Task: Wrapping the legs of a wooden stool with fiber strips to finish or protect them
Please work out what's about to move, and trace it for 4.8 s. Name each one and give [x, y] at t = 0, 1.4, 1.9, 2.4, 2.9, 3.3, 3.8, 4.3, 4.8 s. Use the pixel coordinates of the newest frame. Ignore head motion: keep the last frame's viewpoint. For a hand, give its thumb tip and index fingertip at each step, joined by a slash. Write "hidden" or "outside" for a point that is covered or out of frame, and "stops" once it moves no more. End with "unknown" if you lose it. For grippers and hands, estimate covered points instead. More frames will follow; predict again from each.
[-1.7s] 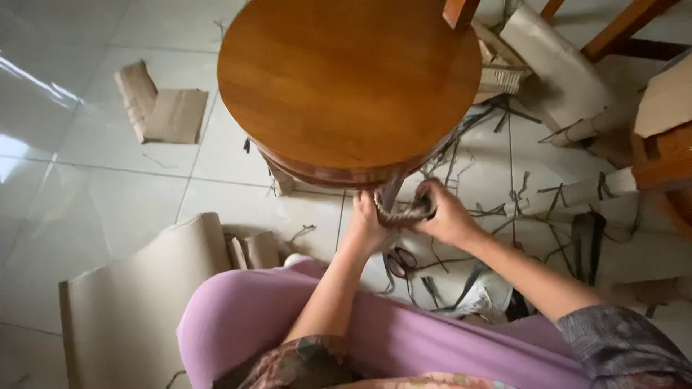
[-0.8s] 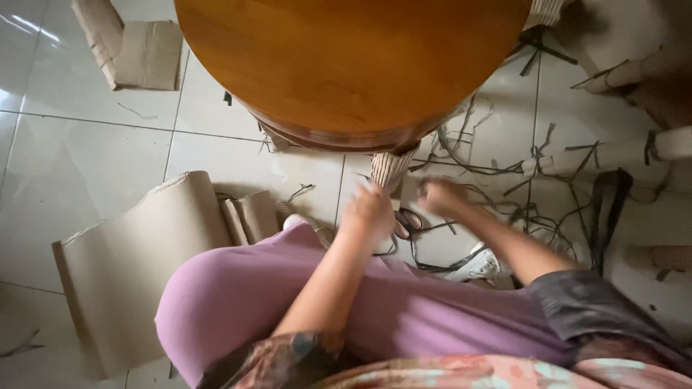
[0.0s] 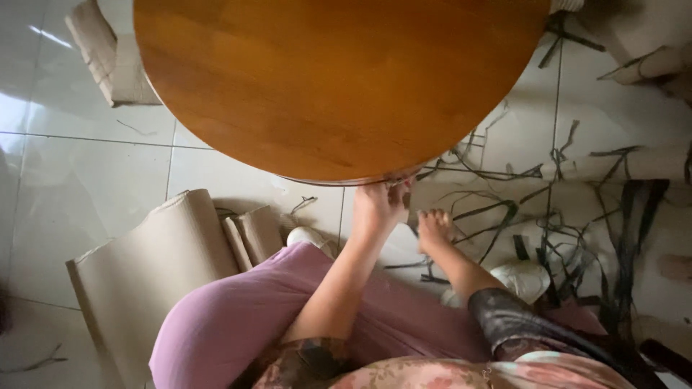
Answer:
dark fiber strip: hidden [475, 164] [453, 210] [448, 213] [448, 203] [446, 194] [440, 199] [412, 205] [411, 203]
scissors: [441, 240] [480, 238] stops
left hand: [402, 189]/[392, 200] [385, 226]/[358, 213] [461, 224]/[454, 216] [440, 206]/[440, 197] [445, 206]/[444, 205] [426, 184]/[432, 192] [401, 182]/[412, 197] [374, 190]/[379, 208] [390, 188]/[394, 204]
right hand: [419, 245]/[424, 217] [489, 144]/[482, 138] [468, 223]/[458, 212] [456, 216]/[451, 213] [455, 199]/[454, 192] [472, 181]/[473, 183] [508, 180]/[512, 196] [502, 200]/[508, 204] [468, 183]/[448, 170]

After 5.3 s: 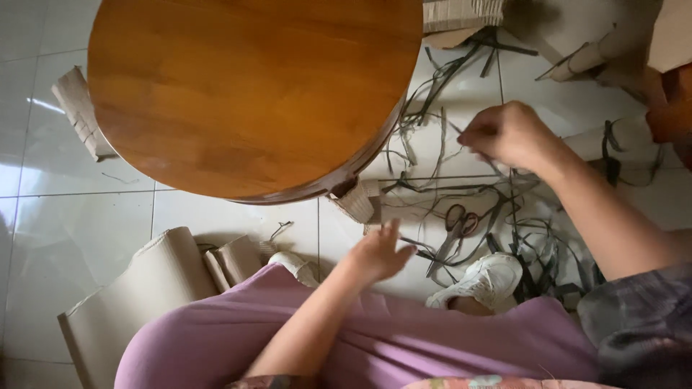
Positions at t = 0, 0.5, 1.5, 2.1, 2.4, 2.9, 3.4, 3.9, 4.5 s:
corrugated cardboard sleeve: [355, 203] [378, 198] [372, 211] [371, 208] [370, 205] [368, 201] [367, 197] [364, 196] [355, 202]
dark fiber strip: [476, 149] [396, 179] hidden hidden hidden hidden hidden [379, 189] [378, 191]
left hand: [414, 248]/[399, 226] [368, 207]/[361, 197] [348, 200]/[347, 196] [343, 188]/[344, 181] [351, 186]/[360, 188] [345, 186]/[350, 181] [355, 196]/[369, 205] [367, 210]/[381, 199] [374, 193]/[377, 189]
right hand: [464, 141]/[466, 142] [392, 176]/[393, 174] [377, 212]/[376, 176] [378, 208]/[371, 168] [370, 208]/[374, 161] [363, 184]/[385, 158] [360, 184]/[376, 160] [364, 184]/[381, 149] [391, 213]/[381, 218]

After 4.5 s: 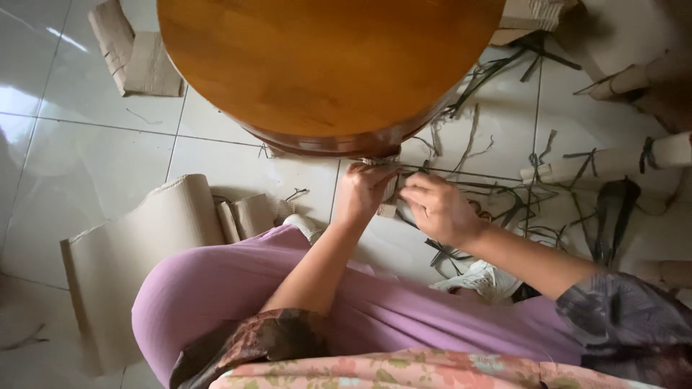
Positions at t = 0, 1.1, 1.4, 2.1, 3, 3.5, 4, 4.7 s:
dark fiber strip: [398, 173] [395, 180] [395, 180] [392, 170] [401, 169] [406, 172] [413, 171] [407, 165]
left hand: [393, 176]/[397, 172] [398, 195]/[406, 192] [391, 194]/[399, 194] [376, 177]/[382, 175] [367, 166]/[360, 158] [392, 180]/[394, 176] [401, 182]/[406, 178] [403, 178]/[410, 181]
right hand: [410, 194]/[399, 197] [404, 174]/[403, 171] [403, 184]/[401, 178] [414, 159]/[410, 164] [446, 189]/[426, 186] [446, 183]/[421, 176] [457, 174]/[428, 168] [434, 152]/[426, 155]

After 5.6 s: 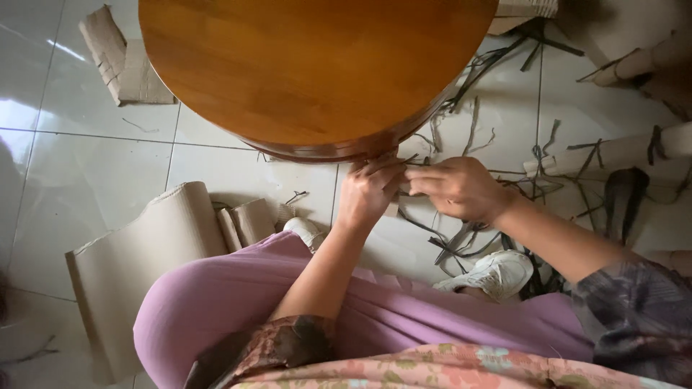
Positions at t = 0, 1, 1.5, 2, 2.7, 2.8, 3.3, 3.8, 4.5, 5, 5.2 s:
dark fiber strip: [404, 163] [401, 166] [398, 165] [399, 165] [395, 168] [394, 168] [389, 168] [399, 175] [398, 179] [409, 158] [409, 158]
left hand: [405, 173]/[404, 169] [401, 177]/[401, 174] [395, 175]/[397, 172] [392, 178]/[392, 176] [392, 184]/[369, 156] [390, 182]/[364, 155] [388, 184]/[372, 160] [397, 180]/[396, 180] [390, 182]/[399, 186] [391, 226]/[378, 218] [399, 197]/[378, 188]
right hand: [440, 189]/[411, 188] [421, 163]/[403, 165] [416, 167]/[405, 163] [406, 168]/[400, 165] [405, 170]/[406, 169] [406, 167]/[405, 169] [403, 171]/[403, 172] [403, 180]/[402, 178] [404, 175]/[407, 175] [446, 191]/[448, 188] [451, 210]/[459, 210]

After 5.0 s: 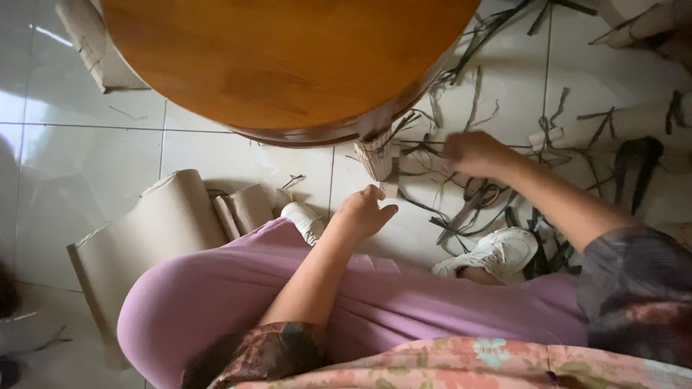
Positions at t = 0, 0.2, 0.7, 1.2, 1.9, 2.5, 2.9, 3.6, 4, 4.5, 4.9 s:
corrugated cardboard sleeve: [375, 157] [375, 157] [375, 157] [375, 157] [375, 157] [375, 157] [375, 157] [418, 157] [392, 189] [388, 193] [394, 180]
dark fiber strip: [435, 106] [435, 106] [435, 106] [435, 106] [435, 106] [435, 106] [435, 106] [435, 106] [435, 106] [446, 147] [441, 137]
left hand: [392, 207]/[378, 199] [397, 178]/[375, 169] [421, 221]/[414, 203] [431, 224]/[425, 206] [430, 214]/[422, 197] [419, 220]/[413, 199] [432, 230]/[421, 202] [414, 206]/[390, 204] [353, 217]/[357, 218] [340, 213]/[357, 205] [380, 210]/[366, 192]
right hand: [448, 166]/[451, 163] [456, 184]/[464, 183] [445, 177]/[444, 173] [423, 164]/[429, 151] [442, 211]/[442, 212] [409, 174]/[429, 161] [422, 174]/[429, 165] [419, 179]/[425, 177] [400, 165]/[408, 155] [416, 200]/[413, 201] [411, 176]/[424, 182]

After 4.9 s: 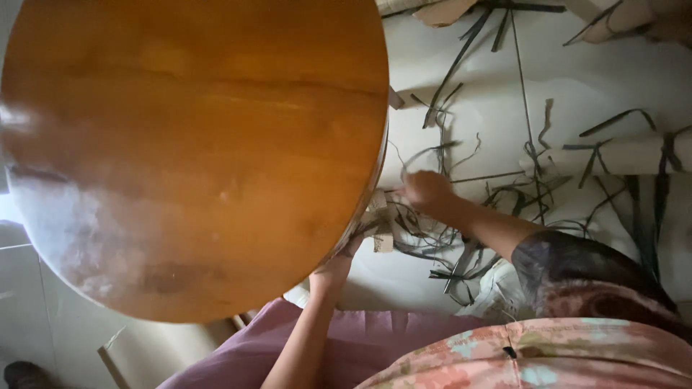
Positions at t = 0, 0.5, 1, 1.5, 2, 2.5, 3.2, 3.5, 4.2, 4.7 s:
corrugated cardboard sleeve: [370, 220] [328, 234] stops
dark fiber strip: [416, 157] [358, 227] [352, 231] [320, 278] [317, 277] [303, 305] [276, 321] [273, 318] [270, 315] [288, 284]
left hand: [367, 243]/[348, 225] [350, 227]/[316, 193] [339, 206]/[340, 200] [339, 198]/[339, 191] [362, 199]/[360, 192] [343, 222]/[343, 225] [342, 224]/[345, 222] [334, 221]/[338, 225] [321, 218]/[298, 205] [335, 208]/[336, 194]
right hand: [397, 191]/[413, 192] [361, 178]/[373, 181] [386, 154]/[380, 167] [373, 209]/[364, 216] [358, 228]/[356, 222] [369, 223]/[377, 224] [347, 238]/[348, 235] [343, 232]/[334, 230] [334, 234]/[347, 232] [350, 217]/[346, 216]

